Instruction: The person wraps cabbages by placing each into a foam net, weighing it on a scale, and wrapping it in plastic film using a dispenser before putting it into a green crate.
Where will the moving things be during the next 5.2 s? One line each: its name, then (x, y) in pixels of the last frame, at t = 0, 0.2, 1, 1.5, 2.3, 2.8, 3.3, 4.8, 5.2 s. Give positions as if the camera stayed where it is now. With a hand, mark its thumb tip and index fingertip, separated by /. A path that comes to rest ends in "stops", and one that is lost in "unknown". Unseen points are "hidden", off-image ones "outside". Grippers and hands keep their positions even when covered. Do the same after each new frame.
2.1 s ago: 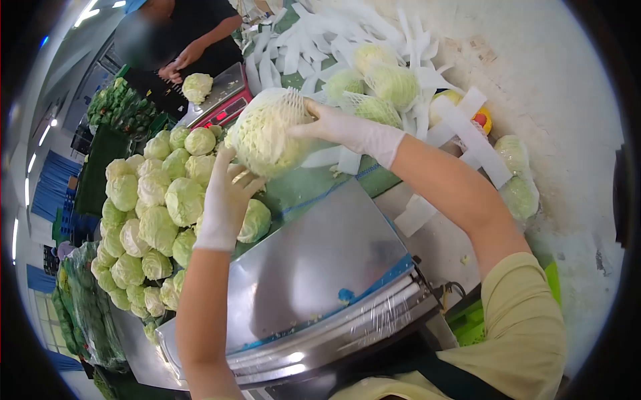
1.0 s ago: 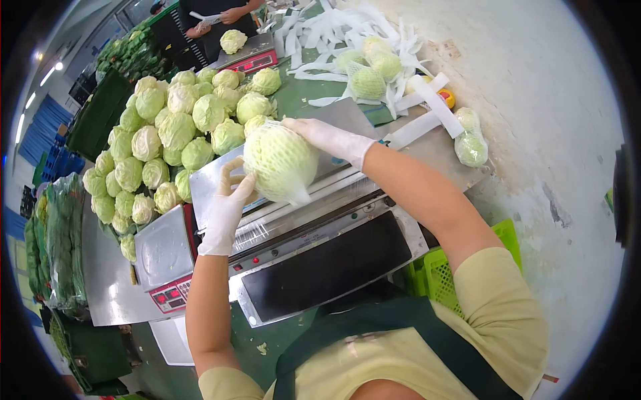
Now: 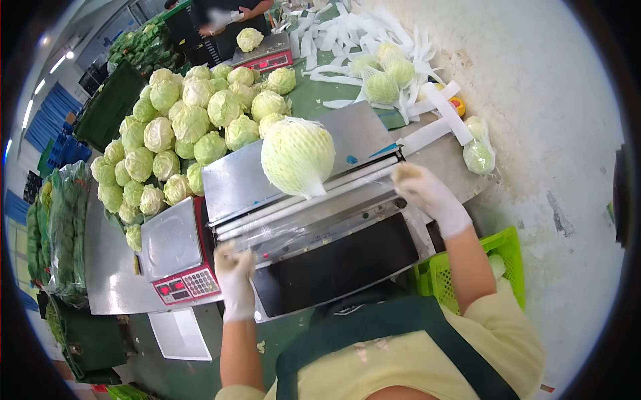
green cabbage in foam net: (297, 156) (297, 156) (302, 148) (319, 226) (352, 318) (354, 327) (384, 365) (496, 321) hidden
clear plastic film sheet: (319, 222) (343, 250) (303, 147) (321, 223) (359, 304) (347, 310) (388, 356) (496, 321) hidden
left hand: (249, 253)/(235, 245) (252, 325)/(263, 322) (284, 169)/(277, 127) (314, 273)/(282, 208) (284, 332)/(297, 339) (330, 311)/(340, 306) (384, 322)/(393, 326) (386, 316)/(396, 299) (285, 169)/(290, 156)
right hand: (399, 189)/(396, 184) (459, 233)/(461, 241) (332, 152)/(321, 129) (350, 229)/(356, 198) (428, 288)/(420, 299) (354, 300)/(342, 309) (366, 349)/(360, 349) (503, 333)/(495, 330) (500, 151)/(502, 141)

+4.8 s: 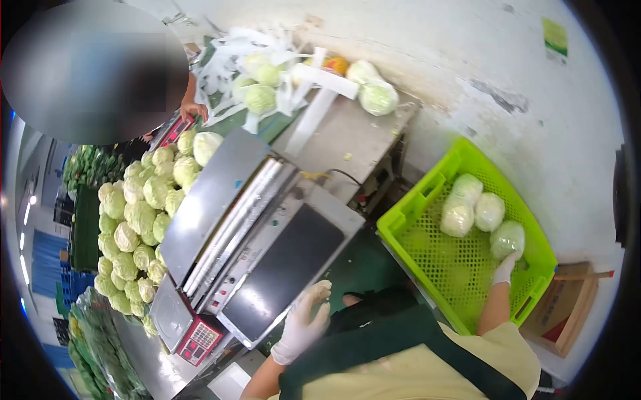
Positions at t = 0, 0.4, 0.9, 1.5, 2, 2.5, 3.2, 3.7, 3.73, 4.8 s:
pale cabbage: (207, 148) (207, 148) (209, 135) (188, 203) (182, 214) (183, 215) (175, 217) (175, 217) (175, 217) (197, 250)
clear plastic film sheet: hidden hidden hidden hidden hidden hidden (222, 243) (210, 270) (198, 271) (195, 248)
left hand: (325, 307)/(325, 287) (181, 224)/(182, 212) (192, 139)/(203, 145) (180, 211)/(165, 195) (163, 227)/(161, 215) (172, 224)/(165, 214) (196, 275)/(183, 277) (200, 339)/(209, 332) (180, 336)/(188, 331) (199, 281)/(173, 252)
right hand: (520, 249)/(512, 249) (358, 83)/(358, 72) (199, 122)/(208, 119) (184, 188)/(192, 176) (179, 201)/(190, 178) (175, 197)/(187, 183) (252, 195)/(260, 182) (269, 223)/(270, 224) (255, 216)/(257, 218) (222, 250)/(208, 214)

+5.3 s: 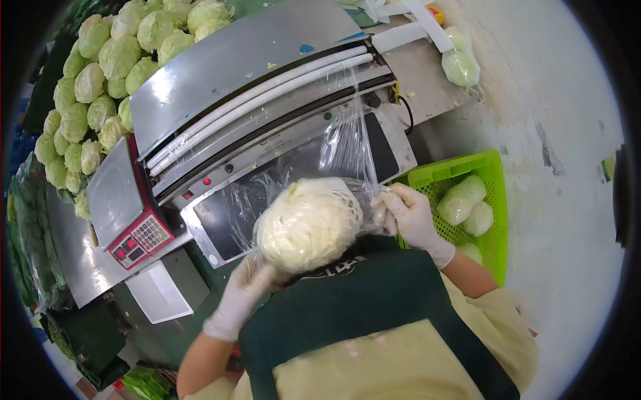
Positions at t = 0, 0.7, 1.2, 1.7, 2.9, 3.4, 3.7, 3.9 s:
pale cabbage: (307, 224) (330, 250) (361, 298) (446, 307) (471, 280) hidden hidden hidden
clear plastic film sheet: (311, 200) (316, 231) (363, 290) (450, 307) (472, 280) hidden hidden hidden
left hand: (272, 266)/(279, 253) (301, 239)/(307, 236) (358, 260)/(366, 262) (464, 293)/(453, 277) (454, 252)/(457, 246) (536, 319)/(543, 303) (542, 299)/(547, 285) (543, 159)/(542, 150)
right hand: (383, 193)/(376, 208) (320, 216)/(313, 223) (333, 266)/(327, 264) (464, 291)/(446, 282) (478, 293)/(465, 285) (476, 289)/(468, 288) (511, 201)/(516, 200) (418, 4)/outside

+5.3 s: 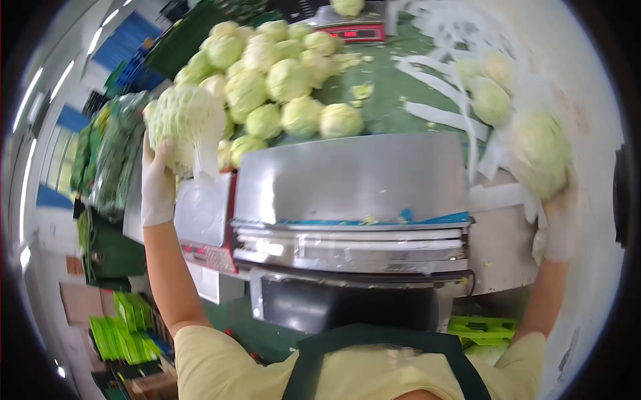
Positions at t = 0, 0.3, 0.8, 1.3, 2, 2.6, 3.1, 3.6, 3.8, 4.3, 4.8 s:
small green cabbage: (186, 125) (180, 219) (177, 229) (178, 227) (303, 205) stops
oval green cabbage in foam net: (539, 152) (551, 188) (548, 287) (531, 291) (366, 199) (372, 201) (372, 203) (372, 203) (372, 203) (378, 194) (372, 199)
clear plastic film sheet: hidden hidden hidden hidden hidden hidden (342, 258) (292, 376) (297, 237) (343, 189) (339, 197)
left hand: (168, 138)/(163, 120) (179, 218)/(168, 208) (174, 226)/(167, 202) (179, 230)/(165, 204) (295, 240)/(289, 167) (267, 206)/(266, 154) (274, 247)/(262, 240) (188, 341)/(191, 330) (155, 185)/(162, 169) (278, 168)/(291, 174) (291, 241)/(289, 173)
right hand: (567, 162)/(553, 148) (576, 209)/(564, 189) (564, 324)/(566, 294) (548, 322)/(548, 290) (353, 223)/(392, 163) (406, 194)/(430, 163) (421, 248)/(430, 239) outside (523, 242)/(529, 218) (409, 188)/(409, 164) (388, 230)/(408, 166)

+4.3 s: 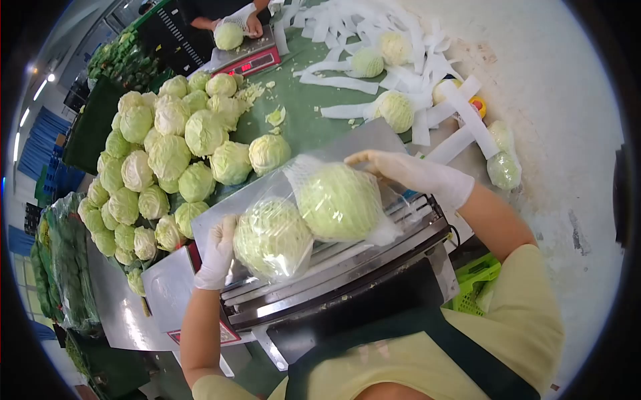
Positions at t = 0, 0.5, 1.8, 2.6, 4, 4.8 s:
clear plastic film sheet: (303, 212) (307, 219) (293, 206) (295, 234) (298, 211) (303, 218)
left hand: (233, 220)/(247, 221) (281, 282)/(247, 220) (258, 185)/(255, 179) (261, 212)/(252, 210) (218, 178)/(218, 180) (290, 268)/(237, 212)
right hand: (364, 183)/(352, 163) (367, 226)/(357, 163) (247, 159)/(242, 162) (303, 231)/(306, 217) (327, 190)/(316, 173) (361, 238)/(333, 180)

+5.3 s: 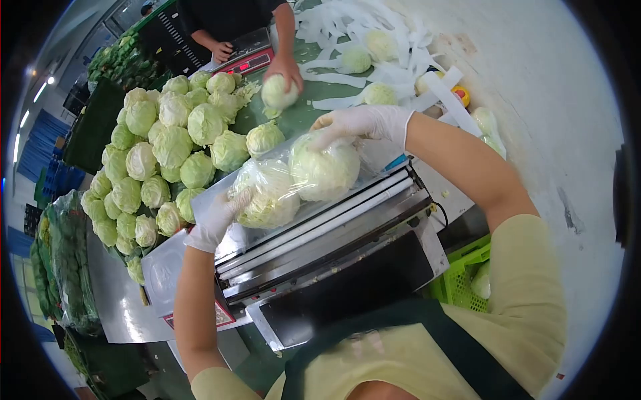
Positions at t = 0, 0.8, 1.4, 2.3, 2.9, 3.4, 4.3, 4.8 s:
small green cabbage: (265, 194) (274, 196) (273, 196) (314, 300) (348, 347) (346, 343) (351, 345) (352, 343)
oval green cabbage in foam net: (324, 165) (324, 164) (327, 161) (379, 264) (398, 323) stops
clear plastic film sheet: (294, 180) (300, 180) (300, 177) (349, 285) (373, 309) (364, 311) (366, 302) (365, 315)
left hand: (251, 192)/(254, 183) (251, 180)/(254, 180) (268, 210)/(246, 178) (319, 326)/(275, 276) (329, 369)/(330, 358) (297, 341)/(306, 344) (324, 322)/(326, 309) (300, 318)/(290, 294)
right hand: (312, 150)/(312, 138) (321, 137)/(335, 158) (325, 159)/(331, 131) (388, 299)/(395, 227) (428, 338)/(432, 324) (441, 279)/(436, 287) (399, 296)/(389, 284) (390, 275)/(382, 254)

